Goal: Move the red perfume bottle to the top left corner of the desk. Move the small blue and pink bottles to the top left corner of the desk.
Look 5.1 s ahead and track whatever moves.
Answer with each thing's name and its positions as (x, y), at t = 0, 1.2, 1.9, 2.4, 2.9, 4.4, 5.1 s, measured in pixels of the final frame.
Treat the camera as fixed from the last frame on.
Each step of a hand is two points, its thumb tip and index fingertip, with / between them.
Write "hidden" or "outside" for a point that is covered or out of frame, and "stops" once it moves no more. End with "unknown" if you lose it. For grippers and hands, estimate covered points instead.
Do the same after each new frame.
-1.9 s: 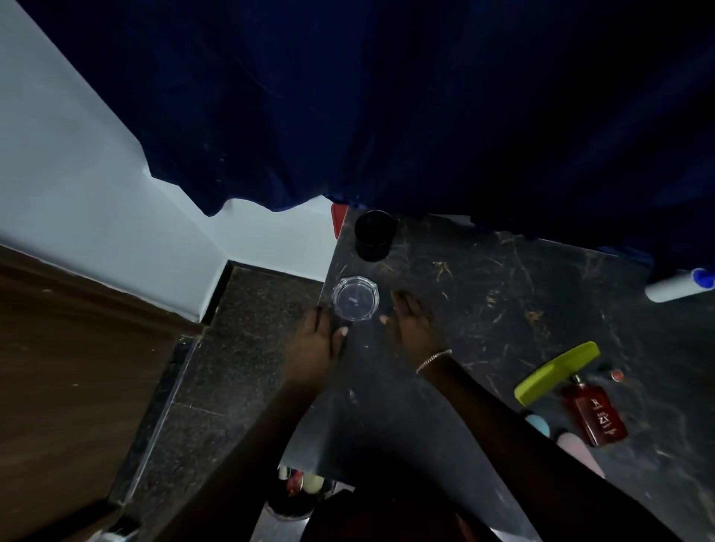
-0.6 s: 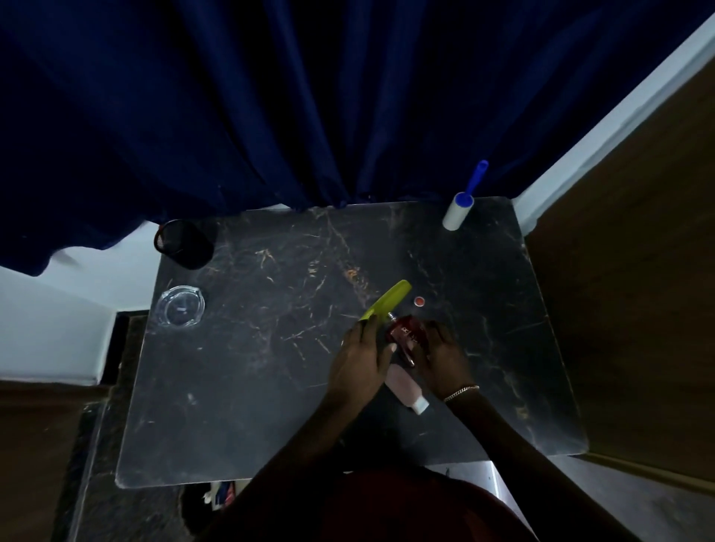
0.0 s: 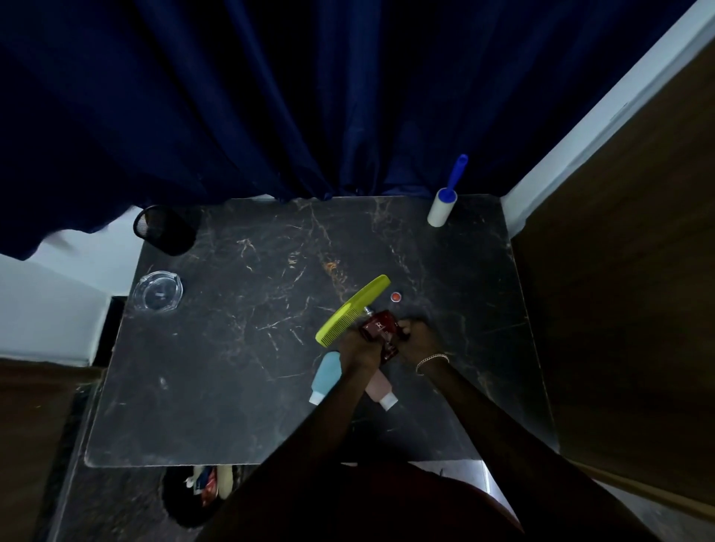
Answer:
red perfume bottle: (382, 332) (337, 347) (323, 352) (256, 336) (225, 287) (219, 227) (219, 227)
silver perfume cap with red top: (397, 297) (377, 300) (338, 318) (265, 295) (227, 259) (203, 210) (203, 210)
left hand: (380, 335)/(378, 329) (349, 345)/(338, 333) (337, 356)/(328, 340) (266, 334)/(261, 314) (223, 297)/(218, 282) (205, 243)/(200, 233) (241, 336)/(235, 312)
right hand: (392, 338)/(394, 336) (379, 309)/(385, 292) (342, 319)/(342, 306) (267, 312)/(270, 283) (226, 297)/(233, 278) (222, 236)/(235, 209) (273, 332)/(294, 294)

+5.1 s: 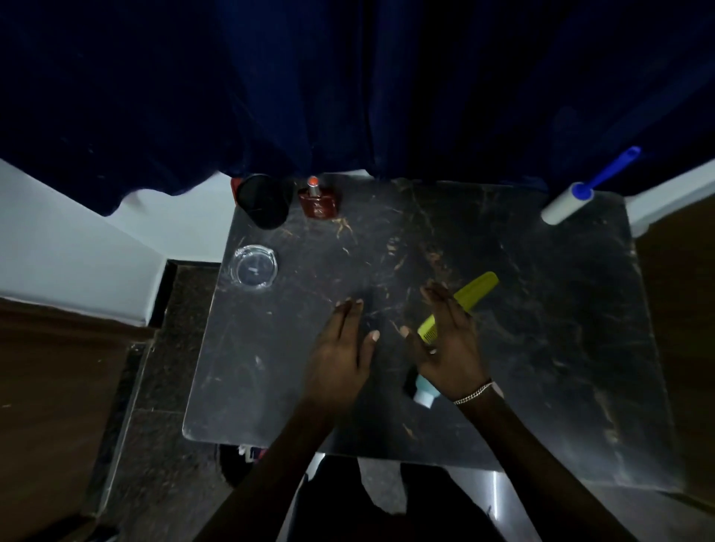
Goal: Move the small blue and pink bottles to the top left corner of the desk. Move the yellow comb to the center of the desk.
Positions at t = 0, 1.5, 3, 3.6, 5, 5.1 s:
small blue bottle: (426, 389) (369, 301) (313, 242) stops
small pink bottle: (485, 389) (485, 389) (485, 389) (477, 384) (307, 280) (305, 280)
left hand: (372, 330)/(356, 300) (368, 321)/(364, 307) (371, 342)/(360, 313) (470, 389)/(466, 394) (303, 301)/(294, 277) (299, 306)/(289, 291)
right hand: (406, 328)/(427, 289) (367, 324)/(375, 318) (393, 342)/(401, 316) (487, 392)/(486, 387) (315, 293)/(321, 267) (327, 293)/(336, 268)

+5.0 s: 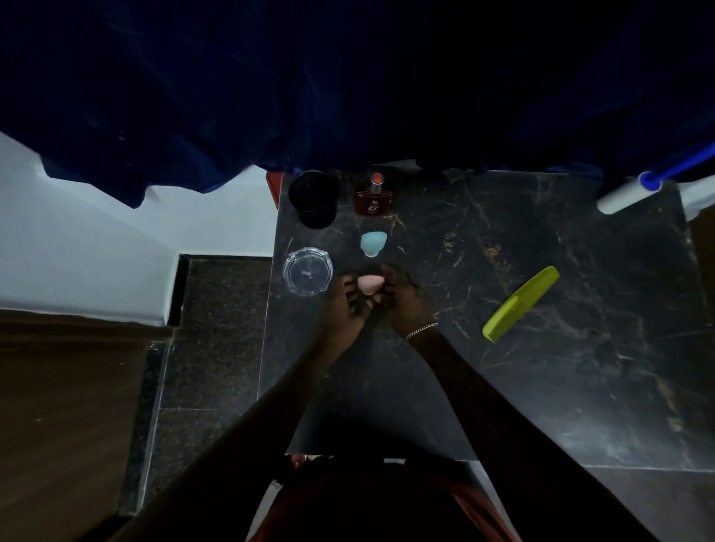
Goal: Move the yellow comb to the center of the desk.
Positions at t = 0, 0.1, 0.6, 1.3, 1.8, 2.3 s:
yellow comb: (521, 303) (521, 303) (519, 302) (467, 294) (442, 270) (419, 246)
left hand: (368, 306)/(355, 281) (363, 311)/(349, 295) (452, 331)/(443, 330) (461, 313)/(471, 315) (446, 290)/(444, 287) (443, 251)/(425, 265)
right hand: (381, 297)/(383, 269) (394, 298)/(399, 270) (490, 322)/(528, 311) (482, 343)/(485, 326) (456, 297)/(456, 279) (427, 259)/(427, 263)

